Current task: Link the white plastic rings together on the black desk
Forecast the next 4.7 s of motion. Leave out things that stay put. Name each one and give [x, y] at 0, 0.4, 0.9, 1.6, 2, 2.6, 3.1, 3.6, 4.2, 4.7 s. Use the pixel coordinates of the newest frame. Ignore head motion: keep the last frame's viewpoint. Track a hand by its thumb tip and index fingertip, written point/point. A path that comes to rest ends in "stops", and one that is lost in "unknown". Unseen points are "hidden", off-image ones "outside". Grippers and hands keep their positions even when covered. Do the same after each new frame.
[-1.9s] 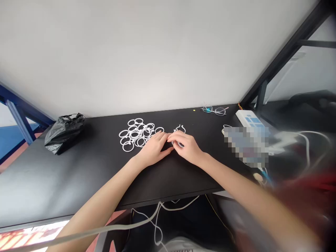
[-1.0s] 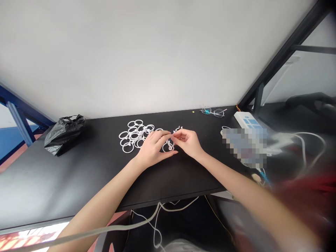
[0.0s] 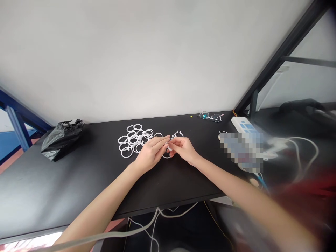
white plastic snap ring: [166, 146] [165, 145] [149, 142] hidden hidden hidden hidden hidden hidden hidden
white plastic snap ring: [167, 153] [167, 153] [167, 154] [170, 149] [172, 149] [171, 148] [171, 147] [170, 152] [169, 154] [170, 157]
left hand: [167, 146]/[173, 140] [164, 143]/[169, 141] [152, 137]/[151, 138] [171, 145]/[175, 144] [170, 145]/[177, 147] [173, 146]/[178, 147] [174, 147]/[176, 149] [174, 156]/[173, 154] [172, 158]/[174, 154] [175, 160]/[177, 154]
right hand: [167, 143]/[167, 147] [167, 142]/[166, 145] [168, 150]/[166, 150] [171, 142]/[169, 143] [174, 141]/[173, 142] [175, 139]/[170, 141] [171, 140]/[169, 144] [169, 142]/[171, 148] [167, 145]/[169, 149] [179, 128]/[180, 128]

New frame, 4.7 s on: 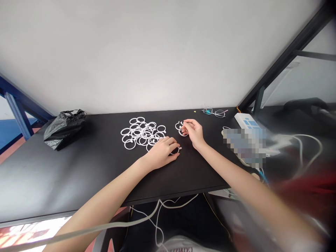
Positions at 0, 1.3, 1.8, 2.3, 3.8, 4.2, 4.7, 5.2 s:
white plastic snap ring: [183, 130] [173, 134] [171, 137] [172, 139] [160, 131] hidden hidden hidden
white plastic snap ring: [180, 126] [180, 126] [180, 126] [180, 126] [177, 128] [169, 136] [169, 139] [172, 142]
left hand: [179, 153]/[181, 148] [171, 131]/[173, 131] [177, 139]/[171, 133] [178, 144]/[178, 136] [166, 132]/[164, 129] [169, 126]/[173, 127] [174, 132]/[172, 148] [178, 141]/[173, 150]
right hand: [183, 122]/[184, 122] [175, 138]/[172, 142] [173, 136]/[172, 132] [175, 135]/[174, 135] [178, 133]/[177, 135] [171, 142]/[169, 143] [176, 137]/[175, 140] [173, 138]/[185, 146]

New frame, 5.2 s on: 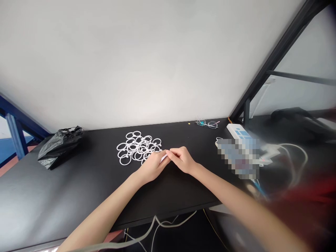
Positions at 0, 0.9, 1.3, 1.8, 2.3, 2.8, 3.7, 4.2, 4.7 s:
pile of white plastic rings: [137, 148] [137, 148] [137, 148] [137, 148] [137, 148] [137, 148] [137, 148] [142, 150] [150, 153]
white plastic snap ring: [164, 156] [164, 157] [167, 154] [167, 154] [167, 155] [144, 141] hidden hidden hidden
left hand: [171, 155]/[167, 164] [172, 157]/[171, 163] [167, 148]/[167, 160] [167, 151]/[163, 163] [165, 151]/[164, 165] [144, 137]/[146, 141] [154, 145]/[150, 139] [144, 140]/[136, 131] [154, 148]/[149, 139]
right hand: [167, 151]/[179, 159] [167, 150]/[173, 161] [168, 150]/[170, 159] [165, 153]/[173, 161] [166, 151]/[173, 162] [169, 148]/[173, 152] [168, 149]/[169, 149] [166, 151]/[167, 148] [161, 167]/[160, 143]

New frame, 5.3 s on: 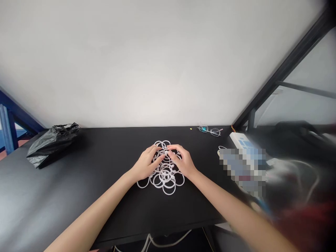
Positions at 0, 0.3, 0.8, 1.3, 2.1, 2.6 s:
left hand: [163, 155]/[163, 150] [154, 143]/[158, 143] [150, 139]/[154, 142] [158, 132]/[157, 136] [158, 133]/[150, 140] [164, 141]/[162, 138]
right hand: [168, 151]/[167, 150] [183, 133]/[180, 143] [180, 130]/[187, 137] [175, 129]/[181, 133] [170, 128]/[177, 133] [167, 129]/[175, 134]

